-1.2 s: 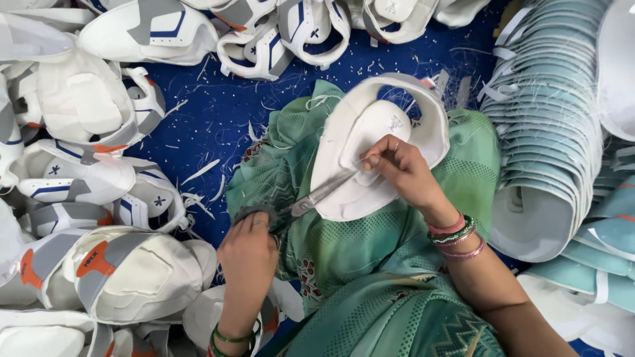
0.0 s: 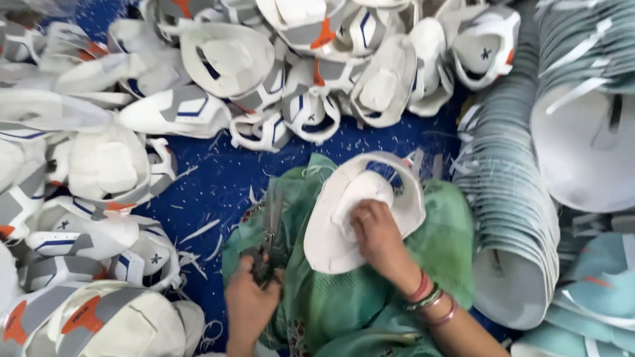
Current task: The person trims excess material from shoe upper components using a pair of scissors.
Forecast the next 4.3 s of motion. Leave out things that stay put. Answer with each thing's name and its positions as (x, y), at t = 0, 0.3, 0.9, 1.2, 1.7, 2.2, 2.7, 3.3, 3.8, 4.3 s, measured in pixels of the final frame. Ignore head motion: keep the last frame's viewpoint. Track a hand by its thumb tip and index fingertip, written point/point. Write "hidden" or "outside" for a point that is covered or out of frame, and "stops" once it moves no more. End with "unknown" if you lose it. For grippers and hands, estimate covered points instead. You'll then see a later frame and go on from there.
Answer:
large metal scissors: (269, 241) (290, 226) (288, 229) (289, 225) (296, 251) (308, 271) (288, 212) (323, 276) (300, 228) (300, 229)
white shoe upper with grey panels and orange heel: (362, 211) (359, 223) (362, 221) (363, 213) (364, 211) (363, 208) (366, 215) (366, 210) (375, 213) (390, 204)
left hand: (279, 273)/(264, 255) (316, 245)/(301, 235) (319, 248)/(307, 242) (320, 251)/(308, 245) (313, 290)/(310, 280) (318, 324)/(321, 311) (318, 244)/(309, 237) (325, 331)/(334, 322) (336, 254)/(317, 241) (344, 257)/(332, 245)
right hand: (355, 223)/(354, 216) (353, 285)/(351, 280) (320, 221)/(314, 215) (340, 199)/(333, 196) (327, 217)/(325, 211) (331, 213)/(328, 209) (336, 211)/(335, 210) (339, 202)/(339, 202) (371, 286)/(373, 285) (424, 238)/(407, 213)

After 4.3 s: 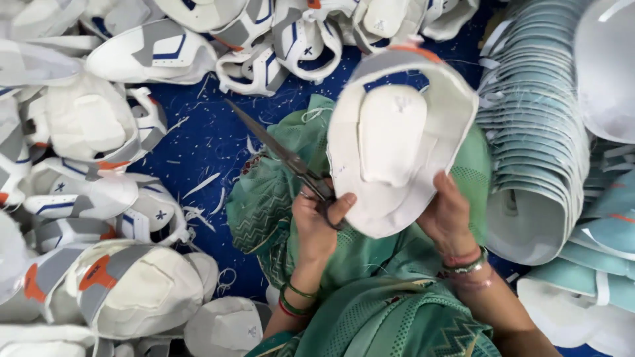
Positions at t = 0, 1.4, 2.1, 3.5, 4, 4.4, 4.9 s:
large metal scissors: (300, 171) (273, 177) (244, 171) (278, 183) (325, 186) (350, 181) (356, 222)
white shoe upper with grey panels and orange heel: (399, 141) (358, 146) (416, 132) hidden hidden hidden hidden
white shoe upper with grey panels and orange heel: hidden hidden hidden outside (405, 102) (487, 182) (547, 67)
left hand: (348, 199)/(335, 187) (333, 204)/(321, 190) (292, 207)/(293, 183) (300, 192)/(307, 192) (362, 208)/(354, 199) (372, 204)/(368, 194) (383, 276)/(389, 230)
right hand: (435, 176)/(417, 151) (397, 177)/(402, 160) (451, 165)/(461, 133) outside (425, 150)/(423, 135) (542, 197)/(529, 190) outside

